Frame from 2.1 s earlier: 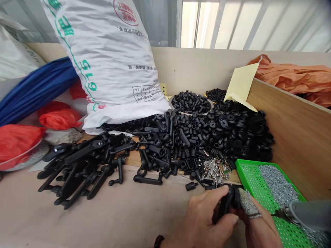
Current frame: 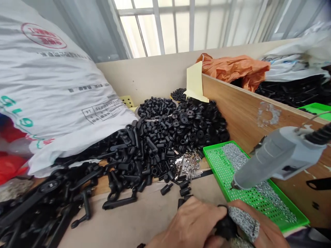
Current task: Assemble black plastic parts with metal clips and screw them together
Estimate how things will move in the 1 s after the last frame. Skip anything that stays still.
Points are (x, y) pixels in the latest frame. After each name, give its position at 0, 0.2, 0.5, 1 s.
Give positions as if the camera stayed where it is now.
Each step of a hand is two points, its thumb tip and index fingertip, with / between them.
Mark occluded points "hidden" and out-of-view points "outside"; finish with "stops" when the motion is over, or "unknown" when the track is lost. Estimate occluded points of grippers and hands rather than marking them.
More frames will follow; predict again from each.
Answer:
black plastic crank handle assembly: (226, 225) (215, 219) (219, 221) (222, 214)
gray electric screwdriver: (277, 156) (277, 156) (277, 156) (268, 156)
left hand: (222, 237)/(228, 216) (217, 232)/(220, 209) (230, 236)/(230, 219) (229, 207)/(229, 207)

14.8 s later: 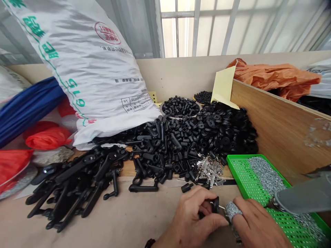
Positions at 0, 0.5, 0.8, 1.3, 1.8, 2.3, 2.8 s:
round black plastic part: (214, 205) (208, 213) (209, 215) (217, 226) (230, 247) outside outside
small metal clip: (222, 208) (216, 216) (213, 221) (212, 229) outside outside outside
left hand: (229, 222)/(219, 202) (206, 215)/(216, 204) (212, 220)/(212, 206) (219, 232)/(217, 213) outside/(229, 233) outside/(235, 245) outside

